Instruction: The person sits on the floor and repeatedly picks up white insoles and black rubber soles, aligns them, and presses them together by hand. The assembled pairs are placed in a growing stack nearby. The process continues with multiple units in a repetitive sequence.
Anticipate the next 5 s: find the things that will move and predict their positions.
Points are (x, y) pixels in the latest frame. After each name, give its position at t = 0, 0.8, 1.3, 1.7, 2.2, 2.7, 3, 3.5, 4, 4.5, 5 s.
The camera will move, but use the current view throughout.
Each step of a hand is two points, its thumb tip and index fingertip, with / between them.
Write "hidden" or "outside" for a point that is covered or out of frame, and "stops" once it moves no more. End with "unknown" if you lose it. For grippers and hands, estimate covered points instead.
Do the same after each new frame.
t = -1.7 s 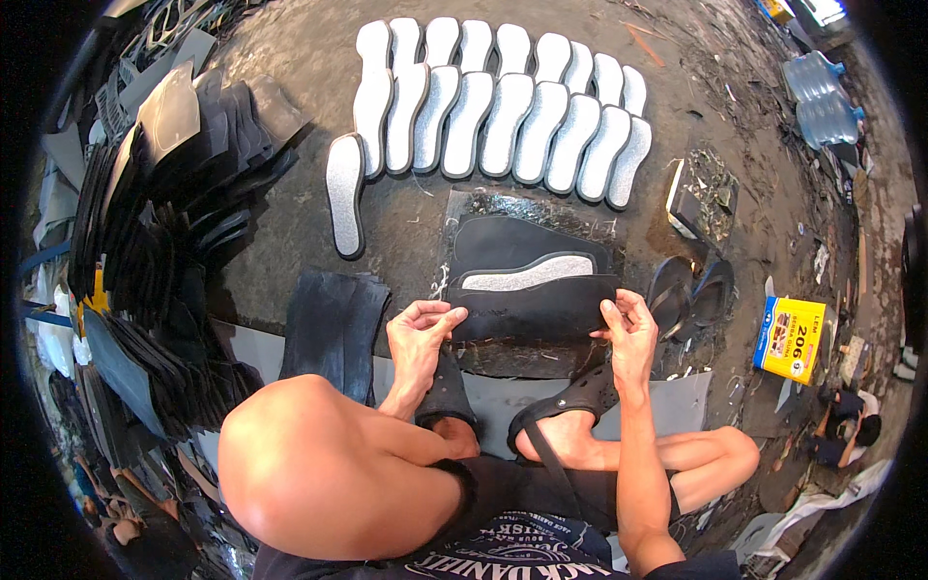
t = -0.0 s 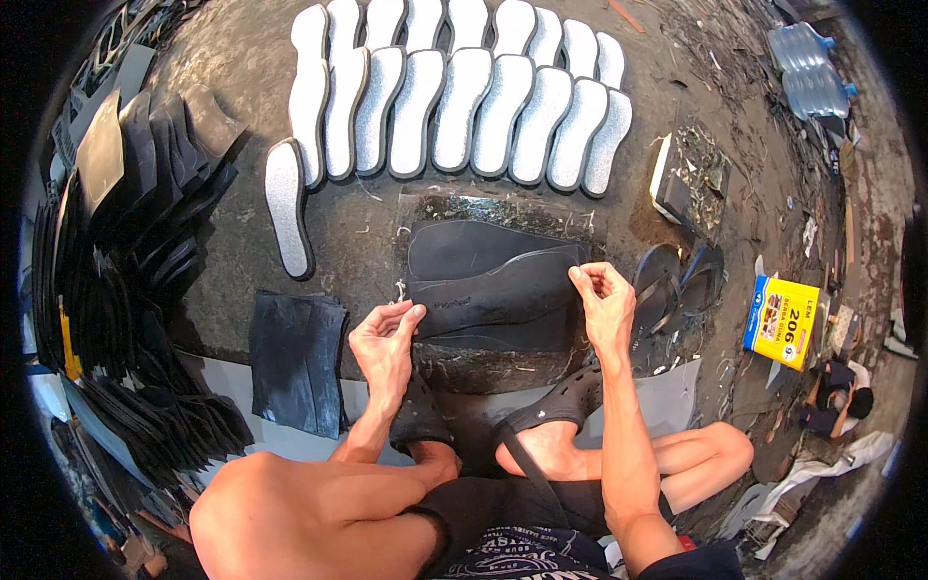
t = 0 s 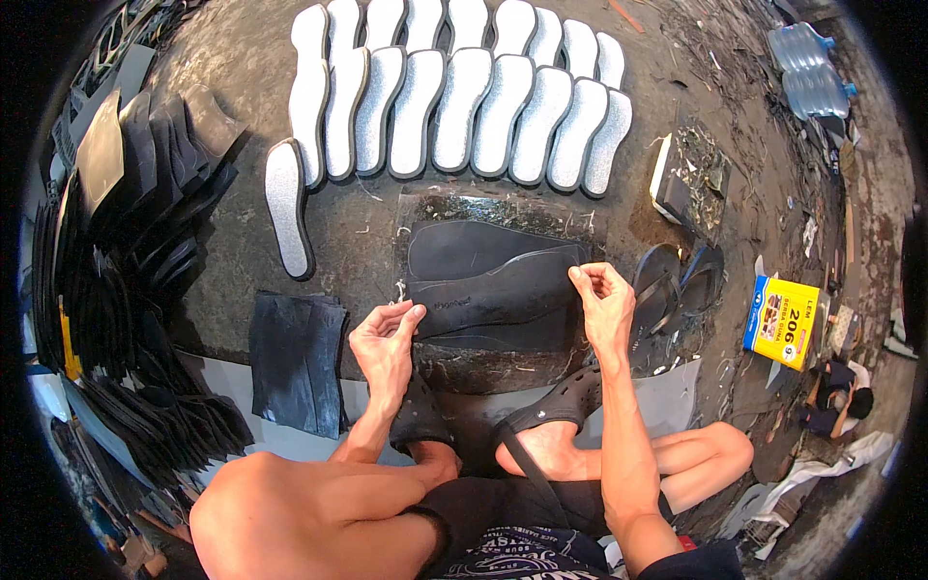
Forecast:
black rubber sheet: (496, 294) (495, 288) (519, 278) (506, 280) (522, 284) (102, 446) (122, 450) stops
stack of black rubber sheets: (297, 361) (297, 361) (297, 361) (297, 361) (297, 361) (297, 361) (305, 356) (321, 339) (316, 348) stops
left hand: (420, 307)/(413, 303) (418, 303)/(405, 294) (529, 304)/(524, 248) (532, 303)/(518, 241) (468, 320)/(476, 267) (132, 455)/(118, 466) (264, 386)/(234, 375) (312, 368)/(273, 366) (376, 353)/(345, 332) (379, 352)/(358, 332) (385, 366)/(355, 341)
right hand: (575, 268)/(579, 274) (570, 256)/(586, 263) (569, 255)/(577, 265) (539, 259)/(542, 220) (519, 319)/(537, 275) (487, 295)/(489, 272) (362, 314)/(353, 285) (324, 306)/(320, 280) (328, 287)/(329, 281) (318, 291)/(329, 291) (313, 346)/(289, 325)

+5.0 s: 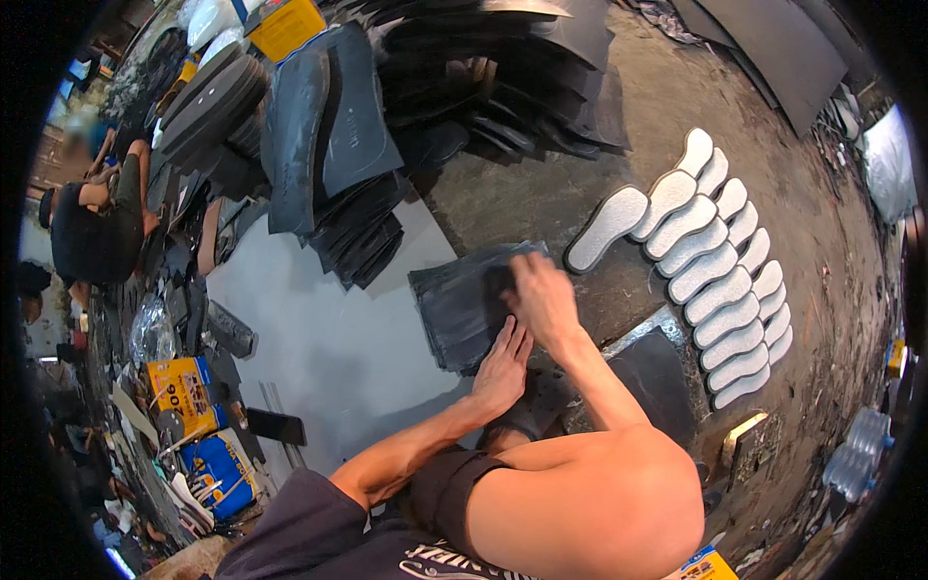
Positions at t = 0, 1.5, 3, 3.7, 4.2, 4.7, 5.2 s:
white insole with black backing: (606, 229) (606, 229) (660, 330) (646, 406) hidden hidden hidden
stack of black rubber sheets: (476, 304) (515, 262) (412, 284) stops
black rubber sheet: hidden hidden (715, 482) (654, 379) (637, 390) (635, 386) (632, 383)
left hand: (521, 368)/(525, 333) (501, 319)/(498, 310) (610, 348)/(629, 307) (646, 352)/(645, 340) (622, 353)/(615, 344) (621, 352)/(614, 340) (621, 351)/(610, 338)
right hand: (508, 303)/(512, 273) (514, 303)/(524, 302) (723, 505)/(746, 476) (695, 438)/(695, 429) (680, 440)/(682, 434) (678, 437)/(679, 433) (669, 434)/(669, 435)

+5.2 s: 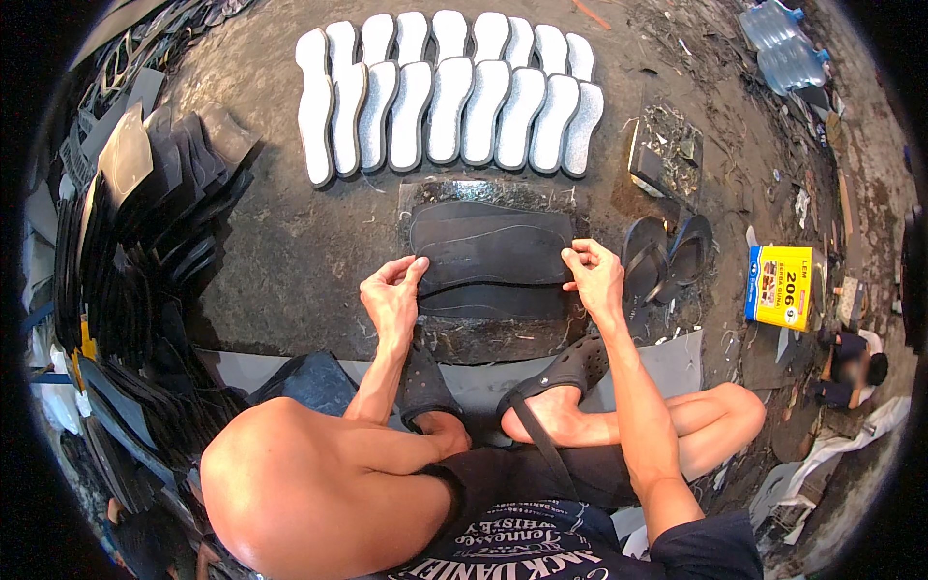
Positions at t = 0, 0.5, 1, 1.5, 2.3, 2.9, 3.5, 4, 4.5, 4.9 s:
stack of black rubber sheets: (307, 381) (307, 381) (307, 381) (307, 381) (307, 381) (347, 373) (295, 328) (290, 374) (344, 368) (314, 381)
black rubber sheet: (494, 248) (485, 243) (480, 246) (502, 238) (106, 407) (114, 403) stops
black rubber sheet: hidden hidden hidden hidden hidden hidden hidden (333, 324) (559, 63) (454, 141)
left hand: (425, 258)/(412, 258) (445, 249)/(435, 216) (431, 253)/(416, 217) (442, 255)/(405, 227) (127, 452)/(134, 419) (303, 423)/(316, 427) (260, 357)/(294, 373) (267, 390)/(280, 404) (302, 422)/(314, 410) (299, 429)/(293, 423)
right hand: (566, 249)/(573, 245) (527, 249)/(534, 213) (516, 246)/(541, 212) (542, 259)/(559, 234) (481, 272)/(474, 267) (368, 388)/(343, 357) (306, 409)/(304, 363) (349, 293)/(357, 301) (651, 55)/(617, 54) (588, 88)/(573, 41)

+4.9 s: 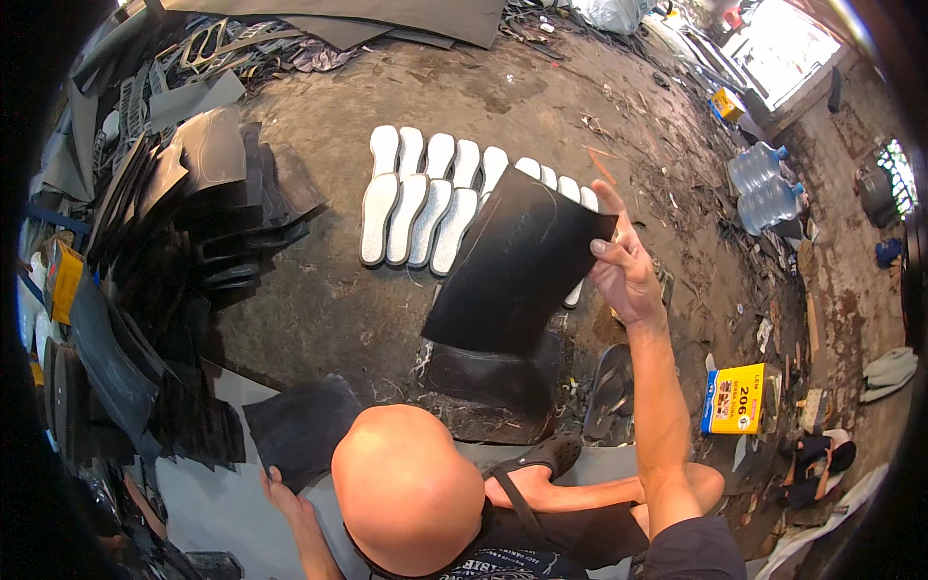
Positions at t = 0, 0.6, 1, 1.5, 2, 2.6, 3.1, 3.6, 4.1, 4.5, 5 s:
stack of black rubber sheets: (302, 429) (323, 411) stops
black rubber sheet: (515, 264) (492, 358) (501, 358) (501, 361) (501, 361) (501, 361) (502, 370) (493, 377) stops
white insole with black backing: (377, 219) (377, 219) (377, 219) (377, 217) (353, 261) (515, 355) (550, 392) (529, 379) (512, 349) stops
white insole with black backing: (406, 219) (406, 219) (406, 219) (406, 219) (408, 243) (399, 245) stops
left hand: (274, 467)/(267, 461) (455, 382)/(435, 344) (457, 390)/(441, 357) (392, 255)/(357, 240) (343, 316)/(351, 308) (454, 355)/(439, 336) (443, 375)/(460, 363) (454, 356)/(445, 327) (452, 344)/(444, 335) (448, 346)/(442, 334) (453, 342)/(442, 344)
right hand: (603, 246)/(600, 214) (577, 341)/(581, 325) (545, 379)/(548, 360) (402, 269)/(403, 240) (416, 277)/(414, 259) (572, 368)/(576, 361) (607, 370)/(606, 359) (585, 377)/(588, 366) (562, 371)/(568, 361) (559, 370)/(564, 361) (553, 367)/(570, 368)

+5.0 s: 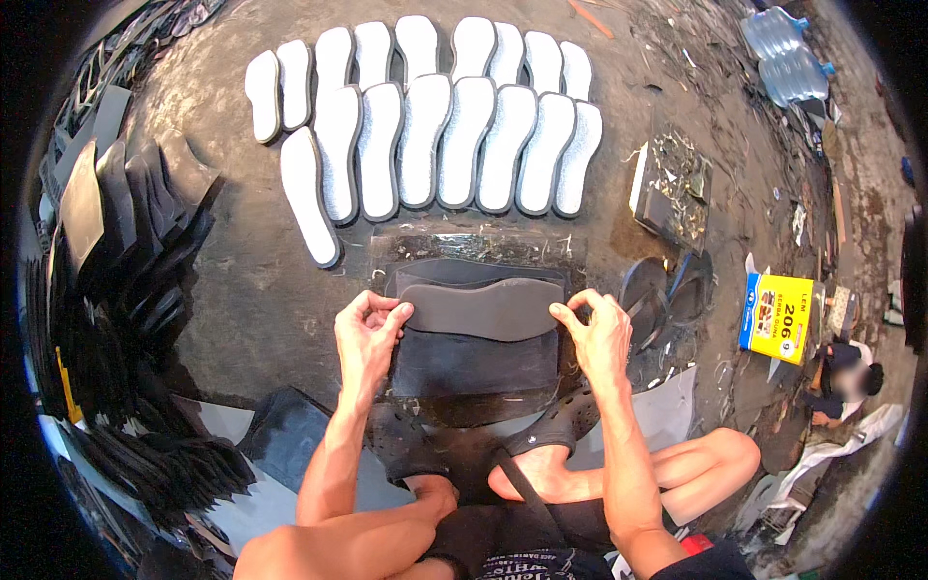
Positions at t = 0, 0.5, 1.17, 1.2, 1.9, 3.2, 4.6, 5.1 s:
black rubber sheet: (477, 348) (477, 348) (477, 348) (477, 348) (477, 348) (484, 317) (474, 329) (474, 329)
white insole with black backing: (264, 97) (264, 97) (232, 145) (225, 155) (173, 389) (653, 240) (476, 369) (476, 367)
white insole with black backing: (296, 84) (296, 84) (296, 84) (296, 84) (288, 282) (290, 294) stops
left hand: (409, 306)/(397, 309) (383, 254)/(365, 244) (259, 161)/(239, 173) (255, 170)/(239, 182) (202, 447)/(220, 413) (451, 322)/(433, 330) (399, 355)/(388, 340) (400, 351)/(390, 348)
right hand: (553, 308)/(577, 304) (515, 289)/(532, 297) (305, 238)/(315, 213) (299, 224)/(317, 202) (313, 322)/(322, 313) (692, 321)/(685, 288) (543, 359)/(547, 339) (539, 356)/(570, 349)

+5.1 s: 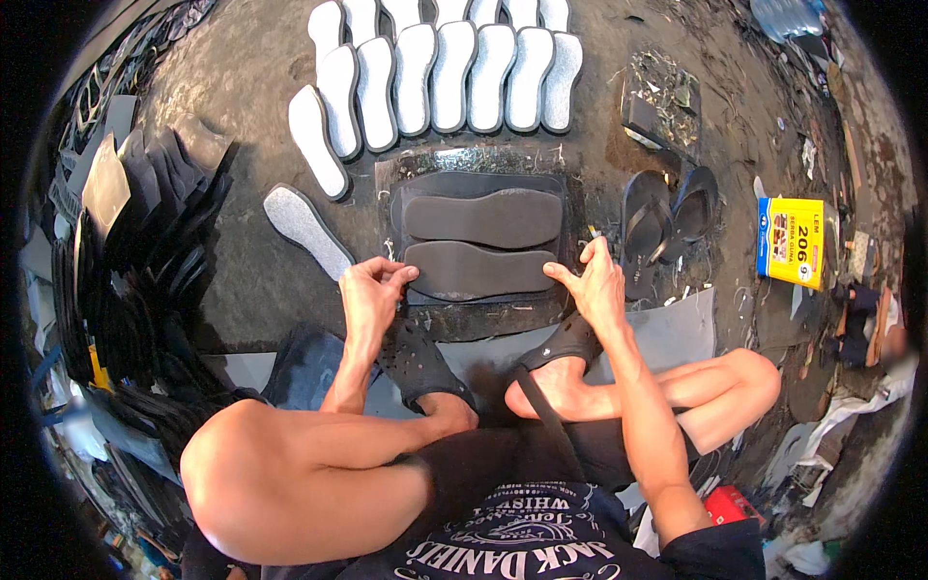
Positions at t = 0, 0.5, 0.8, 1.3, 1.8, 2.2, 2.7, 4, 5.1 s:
stack of black rubber sheets: (307, 370) (307, 370) (307, 370) (348, 360) (306, 379) (297, 377) (299, 383) (301, 416) hidden
black rubber sheet: (483, 245) (469, 265) (341, 250) (253, 294) stops
white insole with black backing: (483, 217) (459, 227) hidden hidden hidden hidden hidden hidden hidden
white insole with black backing: (307, 232) (307, 232) (307, 232) (307, 232) (307, 232) (307, 232) (307, 232) (307, 232) (516, 250)
black rubber sheet: hidden hidden hidden hidden hidden hidden hidden (511, 223) (492, 224)
left hand: (412, 272)/(404, 271) (406, 301)/(394, 282) (286, 340)/(268, 332) (315, 395)/(297, 405) (287, 431)/(290, 418) (273, 417)/(278, 402) (273, 423)/(282, 406) (343, 334)/(308, 330) (456, 302)/(469, 280)
right hand: (549, 270)/(580, 263) (548, 267)/(544, 271) (441, 228)/(444, 208) (444, 305)/(443, 294) (330, 438)/(302, 391) (323, 437)/(294, 381) (327, 436)/(306, 417) (466, 286)/(466, 276) (574, 233)/(578, 189)

